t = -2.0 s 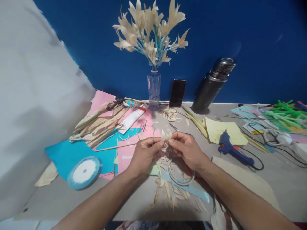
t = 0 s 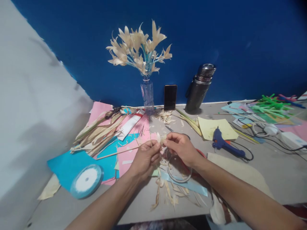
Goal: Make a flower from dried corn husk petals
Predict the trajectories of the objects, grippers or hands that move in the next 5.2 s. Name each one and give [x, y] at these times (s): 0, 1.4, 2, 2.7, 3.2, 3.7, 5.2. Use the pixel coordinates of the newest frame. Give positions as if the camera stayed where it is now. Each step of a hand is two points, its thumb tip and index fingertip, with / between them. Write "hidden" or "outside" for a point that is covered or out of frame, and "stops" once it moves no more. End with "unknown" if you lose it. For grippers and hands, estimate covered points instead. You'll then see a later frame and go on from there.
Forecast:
blue hot glue gun: [224, 144] [223, 140] [274, 131] [227, 131] [227, 131] [227, 133] [224, 146]
partly made corn husk flower: [161, 139] [201, 119] [199, 116] [198, 120] [198, 120] [196, 120] [174, 130]
left hand: [163, 143]/[158, 149] [201, 123]/[201, 124] [203, 119]/[200, 121] [202, 123]/[197, 127] [202, 123]/[197, 128] [201, 122]/[196, 126] [174, 136]/[167, 133]
right hand: [163, 141]/[166, 145] [228, 147]/[228, 145] [271, 131]/[255, 132] [227, 135]/[221, 144] [227, 135]/[229, 149] [225, 138]/[224, 142] [177, 129]/[181, 134]

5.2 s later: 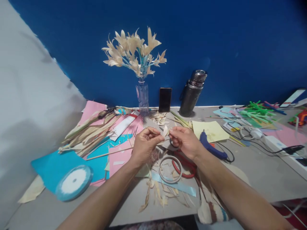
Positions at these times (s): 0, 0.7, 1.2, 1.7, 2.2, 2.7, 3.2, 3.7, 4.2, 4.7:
left hand: [165, 137]/[159, 134] [167, 138]/[162, 136] [166, 137]/[163, 143] [167, 138]/[162, 142] [167, 138]/[164, 143] [166, 139]/[163, 142] [165, 140]/[161, 142] [166, 140]/[163, 143] [167, 140]/[164, 143] [168, 141]/[168, 143]

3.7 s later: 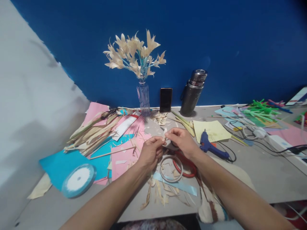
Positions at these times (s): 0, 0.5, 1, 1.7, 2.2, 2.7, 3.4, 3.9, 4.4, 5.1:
partly made corn husk flower: [165, 134] [164, 133] [167, 133] [162, 141] [152, 130] [152, 130] [152, 130] [153, 130] [154, 130] [158, 135]
small corn husk petal: hidden hidden hidden hidden hidden hidden hidden [167, 122] [169, 121] [162, 132]
left hand: [166, 140]/[163, 143] [167, 140]/[164, 143] [168, 140]/[169, 142] [163, 139]/[158, 141] [153, 129]/[148, 134] [152, 128]/[147, 134] [151, 128]/[148, 134] [152, 128]/[148, 135] [152, 129]/[147, 135] [158, 131]/[151, 138]
right hand: [165, 134]/[168, 139] [170, 128]/[171, 134] [170, 130]/[173, 135] [165, 133]/[169, 138] [163, 126]/[163, 124] [162, 126]/[165, 127] [167, 122]/[168, 123] [169, 125]/[168, 124] [168, 123]/[171, 126] [163, 132]/[164, 136]

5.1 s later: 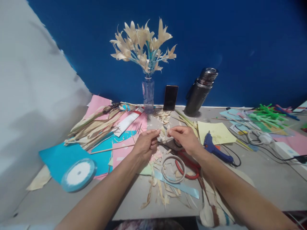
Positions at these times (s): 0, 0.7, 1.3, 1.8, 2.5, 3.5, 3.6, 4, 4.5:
right hand: [168, 131]/[169, 136] [167, 131]/[167, 135] [168, 132]/[167, 136] [169, 132]/[167, 134] [168, 130]/[171, 134] [172, 129]/[175, 133] [172, 129]/[174, 134] [169, 132]/[172, 136] [170, 133]/[172, 137]

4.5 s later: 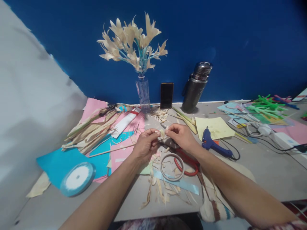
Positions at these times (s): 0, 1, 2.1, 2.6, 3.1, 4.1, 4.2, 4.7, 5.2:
partly made corn husk flower: [162, 134] [171, 123] [171, 125] [170, 126] [169, 126] [167, 131] stops
left hand: [161, 132]/[157, 135] [140, 124]/[142, 127] [142, 134]/[143, 135] [141, 131]/[144, 131] [143, 131]/[145, 134] [168, 138]/[164, 138] stops
right hand: [166, 131]/[169, 135] [172, 123]/[175, 127] [174, 123]/[177, 127] [172, 124]/[175, 129] [172, 125]/[175, 129] [168, 127]/[173, 134] [167, 128]/[172, 134] [167, 128]/[171, 134] [166, 128]/[169, 134]

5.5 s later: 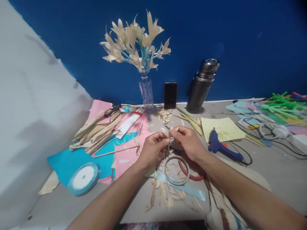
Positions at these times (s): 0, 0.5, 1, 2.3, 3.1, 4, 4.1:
left hand: [172, 139]/[168, 142] [170, 138]/[165, 142] [166, 138]/[166, 142] [168, 138]/[165, 142] [165, 138]/[166, 140] stops
right hand: [169, 131]/[173, 137] [168, 135]/[170, 135] [167, 137]/[171, 140] [171, 133]/[175, 140] [168, 135]/[172, 140] stops

